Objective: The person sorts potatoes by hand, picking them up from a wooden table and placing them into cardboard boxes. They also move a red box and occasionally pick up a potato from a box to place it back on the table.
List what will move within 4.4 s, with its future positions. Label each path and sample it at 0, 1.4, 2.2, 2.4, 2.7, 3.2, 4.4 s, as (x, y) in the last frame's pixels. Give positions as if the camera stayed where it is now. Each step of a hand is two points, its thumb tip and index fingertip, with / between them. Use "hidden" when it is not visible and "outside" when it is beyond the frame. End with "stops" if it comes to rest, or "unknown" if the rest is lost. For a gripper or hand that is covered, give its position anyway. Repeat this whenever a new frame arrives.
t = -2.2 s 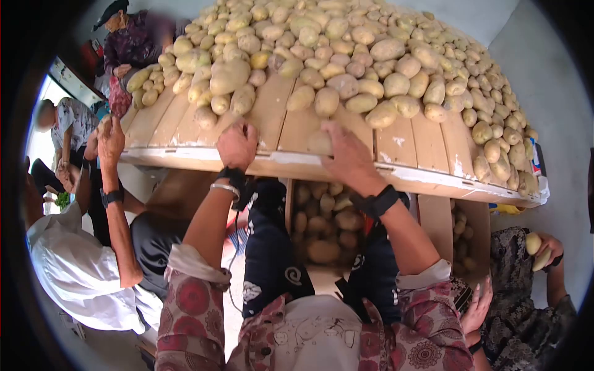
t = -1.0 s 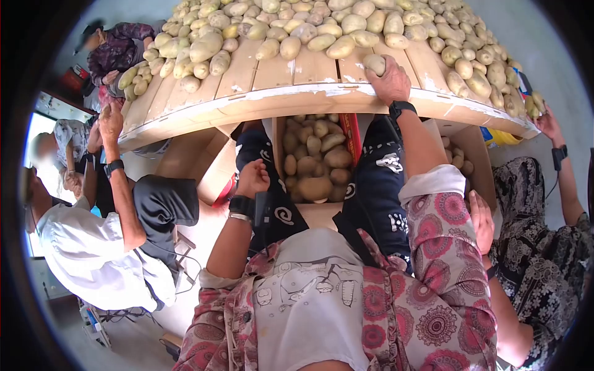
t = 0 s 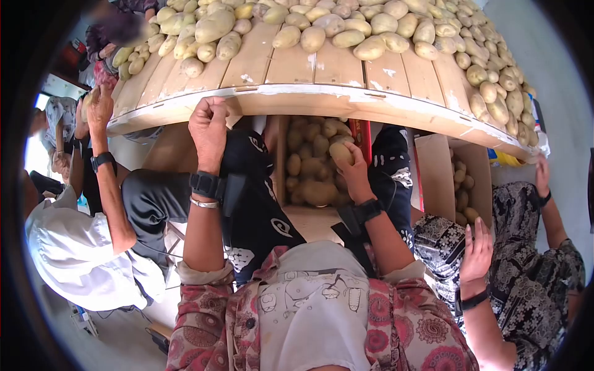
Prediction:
left hand: (223, 102)/(226, 103) (233, 90)/(234, 88) (314, 40)/(297, 26) (317, 46)/(300, 31) (315, 64)/(305, 44) (328, 61)/(313, 51) (306, 186)/(299, 172)
right hand: (337, 158)/(341, 145) (392, 77)/(404, 67) (390, 72)/(402, 59) (390, 71)/(401, 58) (388, 72)/(399, 59) (392, 76)/(403, 62) (307, 167)/(290, 164)

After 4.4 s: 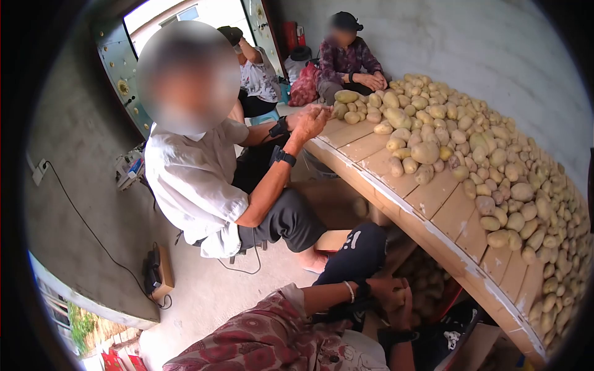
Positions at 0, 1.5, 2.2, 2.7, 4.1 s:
small tan oval potato: hidden (440, 298) (448, 302) (414, 289) hidden
tan egg-shaped potato: hidden (429, 307) (443, 319) (414, 307) hidden
left hand: (402, 301)/(402, 290) (544, 222)/(542, 215) (412, 237)/(415, 234) (407, 254)/(410, 254) (485, 166)/(486, 166)
right hand: (412, 290)/(402, 280) (454, 303)/(447, 296) (461, 311)/(455, 303) (427, 288)/(423, 282) (327, 300)/(321, 288)

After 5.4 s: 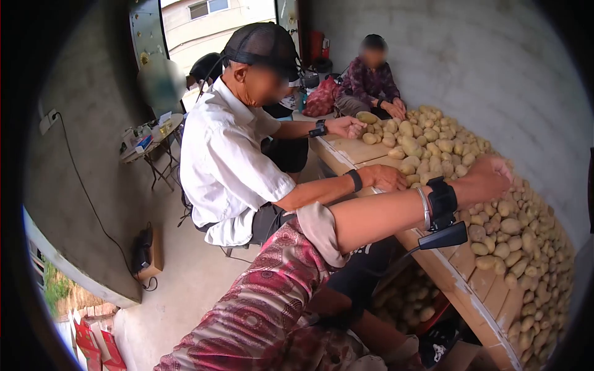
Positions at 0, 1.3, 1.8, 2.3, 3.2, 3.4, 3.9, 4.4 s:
smooth yellow oblong potato: (480, 249) (480, 249) (480, 249) (480, 249) (480, 249) (477, 249) (472, 253) (468, 256)
long pale yellow potato: (499, 266) (499, 266) (499, 266) (499, 266) hidden hidden (471, 254) (475, 257)
left hand: (509, 183)/(508, 183) (425, 237)/(425, 236) (416, 231)/(417, 232) (417, 224)/(417, 223) (454, 233)/(457, 225) (462, 244)/(469, 230) (459, 251)/(468, 234) (465, 235)/(464, 228)
right hand: (291, 279)/(280, 282) (368, 319)/(367, 320) (429, 311)/(428, 308) (498, 271)/(503, 252) (486, 249)/(489, 248) (487, 255)/(487, 252) (480, 240)/(473, 244) (475, 258)/(482, 250)

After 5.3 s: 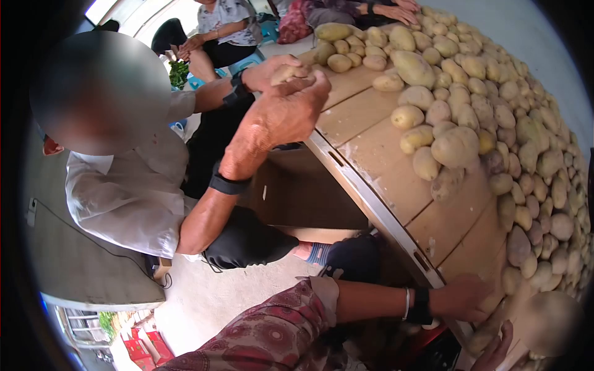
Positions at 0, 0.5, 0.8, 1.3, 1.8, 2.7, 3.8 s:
smooth yellow oblong potato: (490, 301) (482, 279) (490, 232) (462, 215) (470, 257) (411, 300) hidden
long pale yellow potato: (481, 341) (491, 335) outside hidden hidden hidden hidden
left hand: (477, 316)/(486, 288) (479, 297)/(502, 277) (504, 264)/(502, 257) (487, 218)/(491, 230) (494, 240)/(501, 255) (504, 254)/(505, 273) (498, 244)/(505, 259)
right hand: (501, 333)/(510, 320) (484, 335)/(505, 321) outside/(488, 354) (383, 341)/(392, 328) (469, 340)/(479, 325) (418, 311)/(429, 305) (499, 322)/(516, 312)

